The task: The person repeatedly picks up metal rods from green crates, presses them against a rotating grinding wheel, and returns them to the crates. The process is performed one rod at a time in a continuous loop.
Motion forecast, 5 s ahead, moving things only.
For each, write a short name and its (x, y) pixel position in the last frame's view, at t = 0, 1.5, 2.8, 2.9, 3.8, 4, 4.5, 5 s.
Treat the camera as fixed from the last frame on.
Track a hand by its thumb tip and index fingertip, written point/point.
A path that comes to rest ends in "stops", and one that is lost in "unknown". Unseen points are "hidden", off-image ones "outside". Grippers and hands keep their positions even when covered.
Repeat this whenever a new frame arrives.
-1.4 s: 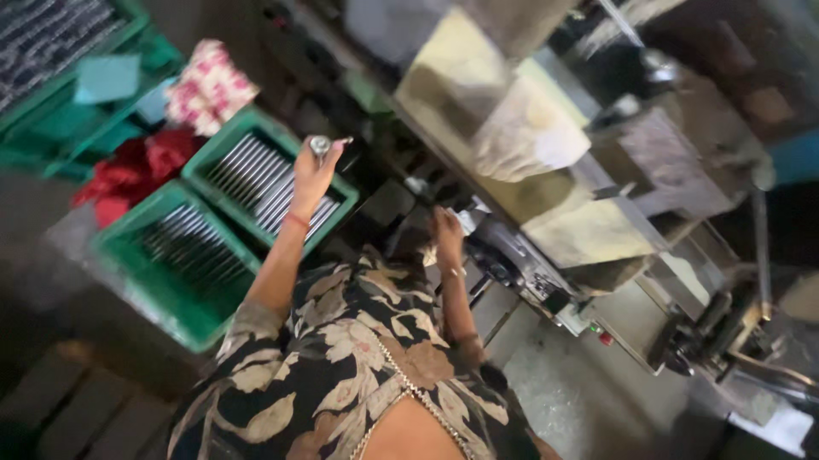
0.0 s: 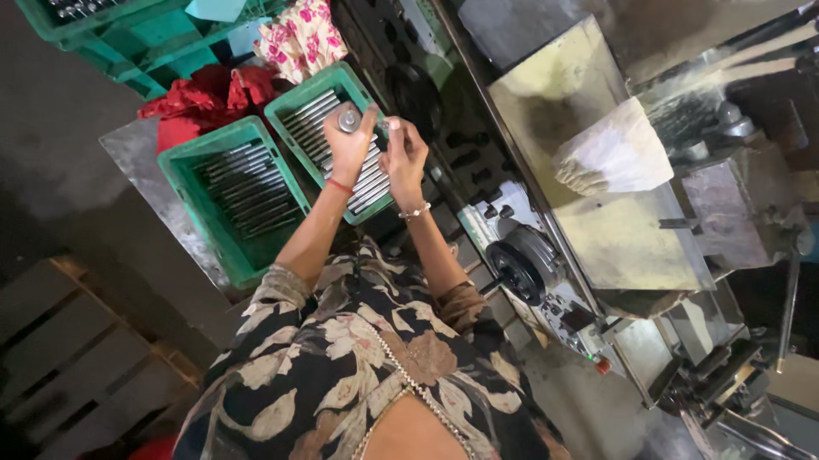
steel rod: hidden hidden (409, 198) (416, 179) (436, 208) (421, 213) (432, 221) (427, 230)
ring-shaped metal drive clamp: (349, 120) (458, 274) (424, 196) (427, 173) (454, 198) (455, 198) (463, 203) (455, 213)
small metal tightening key: hidden hidden hidden hidden (472, 226) (467, 235) (477, 242) (463, 250)
left hand: (372, 107)/(357, 130) (285, 222)/(282, 223) (434, 214)/(434, 190) (446, 192)/(437, 178) (475, 217)/(466, 209) (468, 212)/(461, 209) (472, 217)/(465, 215) (465, 225)/(461, 222)
right hand: (393, 122)/(383, 121) (490, 248)/(487, 243) (459, 195)/(447, 213) (468, 193)/(452, 205) (462, 232)/(475, 227) (451, 250)/(452, 248) (464, 258)/(473, 262) (450, 259)/(452, 263)

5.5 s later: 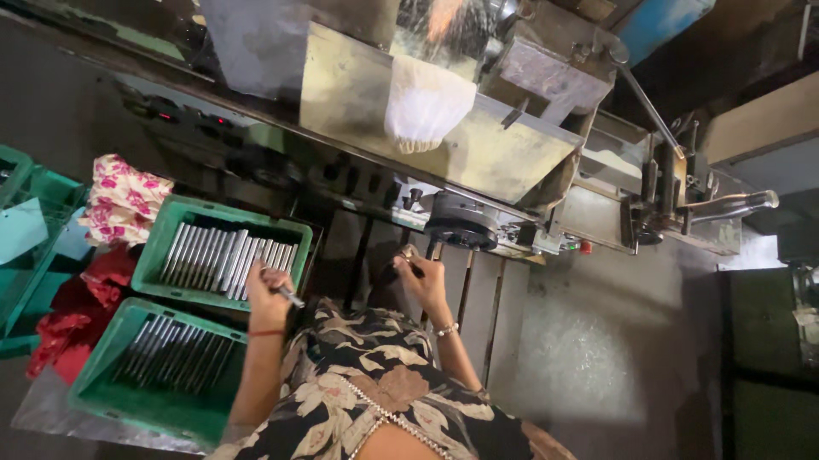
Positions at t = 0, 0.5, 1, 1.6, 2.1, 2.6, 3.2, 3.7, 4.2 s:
steel rod: hidden hidden hidden hidden hidden outside outside (438, 9) (425, 1)
steel rod: (282, 290) (304, 225) (429, 95) (440, 41) (438, 43) (440, 36) (458, 4) (441, 16) (433, 7)
ring-shaped metal drive clamp: (260, 264) (291, 192) (455, 39) hidden hidden hidden outside outside outside
small metal tightening key: (408, 257) (477, 199) hidden hidden hidden hidden hidden hidden hidden
long steel tailstock lever: (651, 110) (651, 110) (643, 97) (635, 117) (634, 118) (631, 123) (636, 115) (638, 111) (640, 108)
left hand: (255, 250)/(258, 267) (286, 173)/(285, 196) (461, 39)/(452, 44) outside outside outside outside outside outside
right hand: (398, 259)/(402, 267) (478, 192)/(470, 197) (656, 126)/(655, 146) (672, 142)/(663, 158) (676, 145)/(665, 161) (668, 155)/(659, 172) (680, 145)/(666, 159) stops

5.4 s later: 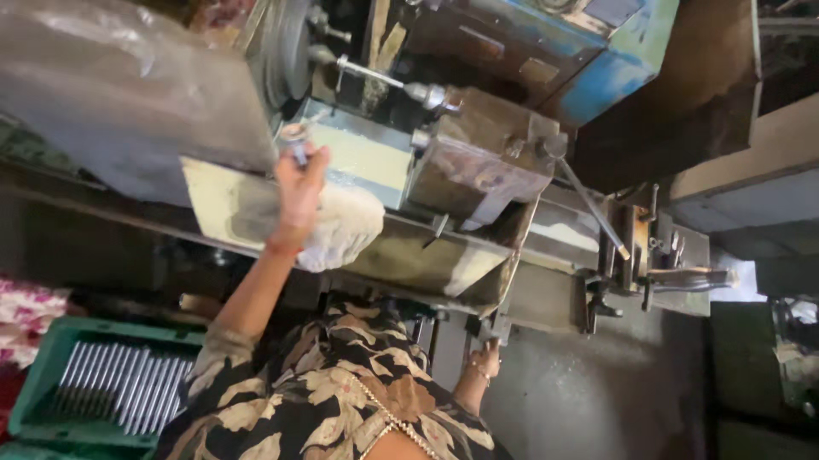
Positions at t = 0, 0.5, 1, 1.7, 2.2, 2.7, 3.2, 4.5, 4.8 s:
steel rod: (298, 148) (135, 313) (113, 360) (144, 372) (173, 344) (132, 382) (102, 387) hidden hidden
ring-shaped metal drive clamp: (294, 132) (125, 302) (103, 350) (139, 358) (175, 333) (133, 376) (89, 391) (288, 370) (296, 373)
left hand: (324, 149)/(312, 155) (162, 293)/(149, 301) (139, 343)/(127, 352) (168, 359)/(158, 367) (195, 332)/(182, 330) (158, 357)/(150, 388) (106, 354)/(126, 374) outside outside
right hand: (505, 335)/(501, 333) outside outside (349, 457)/(362, 450) (261, 369)/(275, 365) (188, 343)/(190, 356) (121, 373)/(115, 365) (316, 373)/(317, 362) (322, 379)/(325, 370)

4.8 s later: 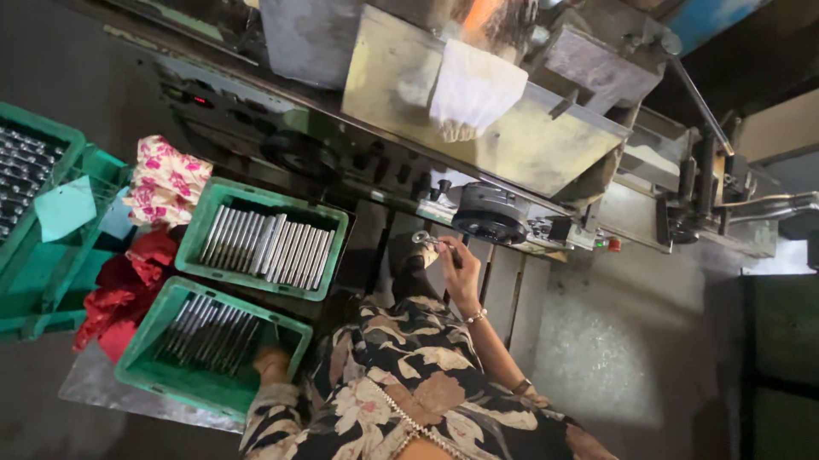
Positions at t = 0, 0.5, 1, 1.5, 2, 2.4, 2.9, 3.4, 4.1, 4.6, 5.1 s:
steel rod: (276, 337) (294, 274) (396, 231) (399, 245) (390, 249) (405, 246) (402, 237) (411, 240) (493, 106) (491, 18) (486, 21)
ring-shaped metal drive clamp: (421, 238) (395, 222) (406, 201) (415, 240) (404, 209) (416, 216) (422, 201) (426, 200) hidden hidden hidden
small metal tightening key: hidden hidden hidden hidden (437, 220) (447, 230) (448, 235) (458, 222) (572, 133) hidden hidden
long steel tailstock lever: (701, 106) (701, 106) (701, 106) (701, 106) (701, 106) (701, 106) (701, 106) (701, 106) (701, 106) (676, 112) (670, 122)
left hand: (276, 331)/(253, 332) (298, 254)/(294, 258) (410, 215)/(404, 188) (428, 252)/(423, 229) (425, 215)/(417, 217) (443, 222)/(433, 221) (439, 211)/(433, 213) (445, 203)/(437, 205) (532, 53)/(521, 64) outside outside
right hand: (441, 246)/(441, 241) (423, 230)/(419, 224) (441, 215)/(434, 208) (438, 220)/(439, 243) (435, 227)/(439, 221) (449, 233)/(448, 228) (440, 248)/(448, 264) (452, 230)/(454, 250) (564, 126)/(573, 136) (716, 125)/(707, 149) (715, 140)/(703, 160)

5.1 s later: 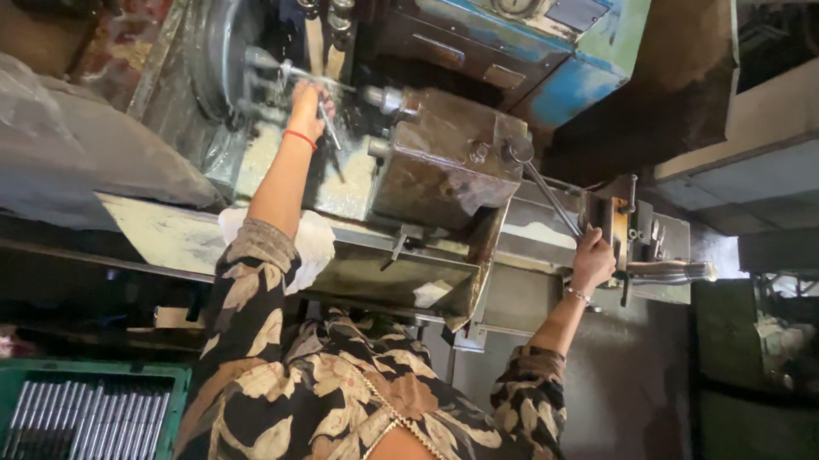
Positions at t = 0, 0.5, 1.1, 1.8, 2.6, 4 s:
steel rod: (317, 79) (321, 97) (330, 90) (300, 84) (306, 80) (121, 339)
steel rod: (326, 123) (330, 120) (343, 93) (322, 81) (321, 76) (298, 88)
ring-shaped metal drive clamp: (285, 69) (302, 64) (301, 69) (272, 75) (271, 73) (143, 314)
ring-shaped metal drive clamp: hidden hidden (317, 70) (291, 69) (288, 66) (259, 76)
left hand: (324, 68)/(321, 64) (339, 69)/(327, 63) (343, 72)/(323, 59) (315, 61)/(288, 52) (311, 52)/(281, 47) (162, 310)/(140, 317)
right hand: (597, 224)/(591, 240) (604, 221)/(600, 235) (607, 221)/(602, 235) (603, 226)/(599, 236) (596, 244)/(592, 251) (356, 297)/(350, 291)

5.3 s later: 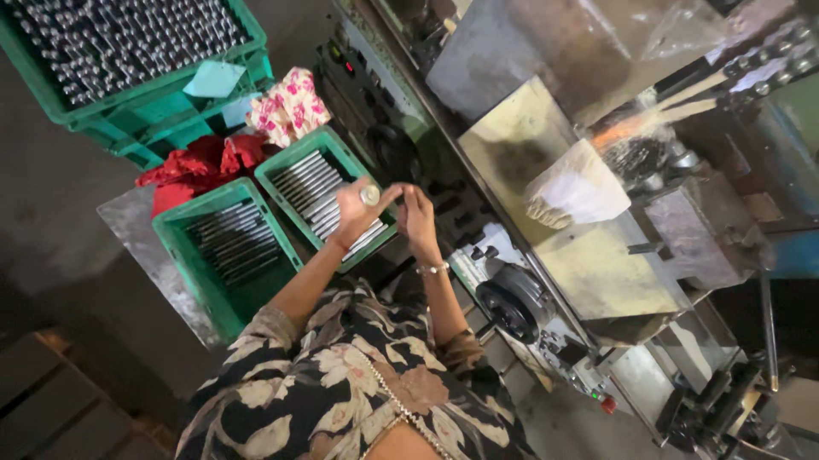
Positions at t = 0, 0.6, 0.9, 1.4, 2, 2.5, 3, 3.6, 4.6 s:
steel rod: (366, 198) (369, 184) (334, 195) hidden hidden hidden hidden hidden hidden
steel rod: hidden hidden hidden hidden hidden hidden (267, 279) (419, 238) (402, 264)
ring-shaped metal drive clamp: (370, 194) (378, 153) (424, 196) (473, 286) (451, 279) (444, 283) (441, 285) (431, 232) (439, 240)
left hand: (393, 185)/(372, 198) (381, 187)/(381, 196) (351, 194)/(348, 187) (369, 196)/(364, 196) (265, 274)/(254, 244) (276, 284)/(275, 282) (283, 274)/(277, 269) (426, 245)/(433, 223) (451, 251)/(444, 249)
right hand: (408, 185)/(394, 190) (404, 161)/(399, 158) (451, 210)/(450, 205) (491, 305)/(488, 301) (473, 293)/(470, 289) (466, 300)/(464, 295) (460, 296)/(459, 291) (455, 252)/(452, 244) (446, 272)/(458, 275)

